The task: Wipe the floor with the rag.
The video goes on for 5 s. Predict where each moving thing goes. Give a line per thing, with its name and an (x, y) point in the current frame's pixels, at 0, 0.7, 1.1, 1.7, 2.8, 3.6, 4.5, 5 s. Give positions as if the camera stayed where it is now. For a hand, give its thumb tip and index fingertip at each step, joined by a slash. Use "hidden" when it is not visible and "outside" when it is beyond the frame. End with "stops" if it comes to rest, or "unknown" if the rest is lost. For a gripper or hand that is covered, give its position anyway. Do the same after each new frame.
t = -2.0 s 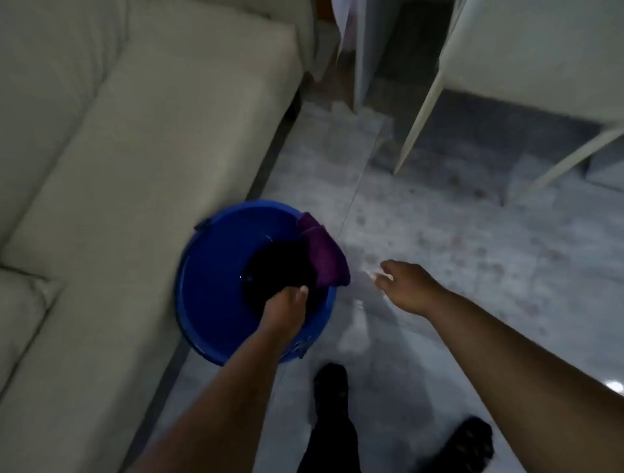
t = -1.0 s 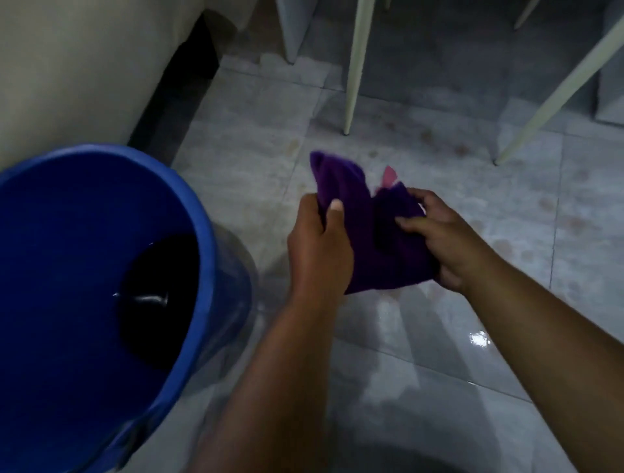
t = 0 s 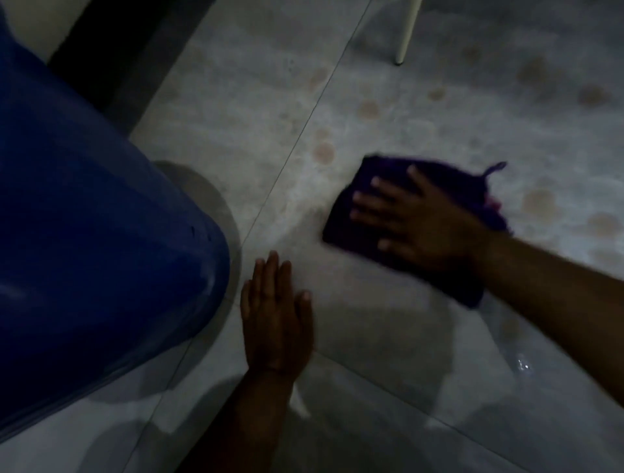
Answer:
purple rag: (417, 222) (385, 162) (293, 234) (364, 222) (231, 183) (524, 185) (545, 98) (434, 66)
left hand: (302, 290)/(285, 264) (314, 299)/(268, 265) (296, 303)/(243, 275) (300, 258)/(259, 243) (314, 252)/(265, 238) (300, 252)/(252, 238) (400, 189)/(355, 163) (389, 186)/(347, 162)
right hand: (378, 244)/(356, 214) (346, 180)/(332, 163) (278, 273)/(250, 256) (336, 253)/(307, 233) (214, 217)/(188, 208) (482, 207)/(461, 173) (494, 91)/(500, 57) (406, 82)/(390, 60)

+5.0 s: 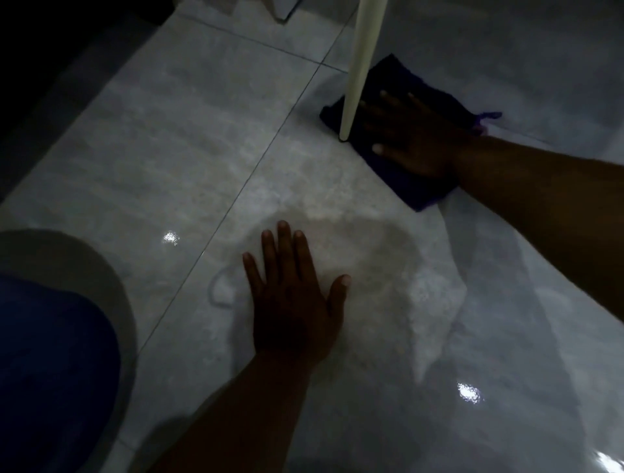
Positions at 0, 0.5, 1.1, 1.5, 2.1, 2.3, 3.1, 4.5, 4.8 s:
purple rag: (405, 132) (389, 193) outside outside outside outside outside outside outside
left hand: (341, 273)/(295, 233) (338, 264)/(291, 228) (334, 283)/(294, 235) (408, 424)/(381, 356) (479, 379)/(443, 350) (514, 339)/(488, 296) (513, 307)/(489, 250) outside outside
right hand: (371, 147)/(356, 117) (333, 194)/(336, 157) outside (589, 449)/(606, 376) outside (573, 446)/(566, 372) outside/(620, 190) outside outside

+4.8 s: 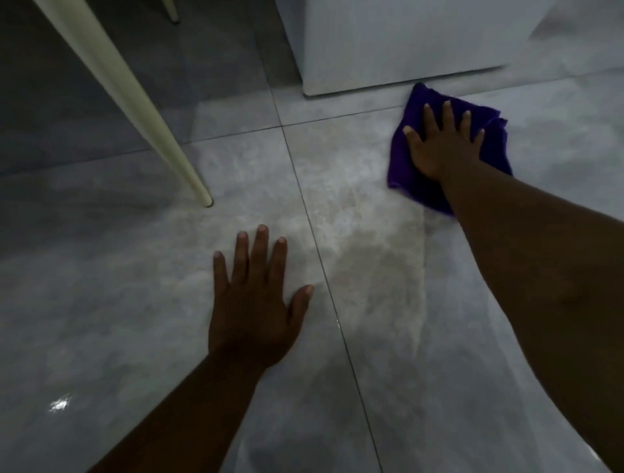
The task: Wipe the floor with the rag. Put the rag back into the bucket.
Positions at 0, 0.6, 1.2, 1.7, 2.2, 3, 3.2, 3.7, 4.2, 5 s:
purple rag: (449, 146) (461, 230) outside (199, 439) (193, 294) (216, 435) outside outside hidden hidden
left hand: (307, 285)/(280, 239) (278, 264)/(252, 221) (252, 343)/(222, 287) outside outside outside outside outside unknown
right hand: (407, 131)/(429, 109) (424, 232)/(425, 193) outside/(510, 430) outside/(116, 423) (138, 319)/(138, 256) (174, 468)/(148, 398) outside outside unknown

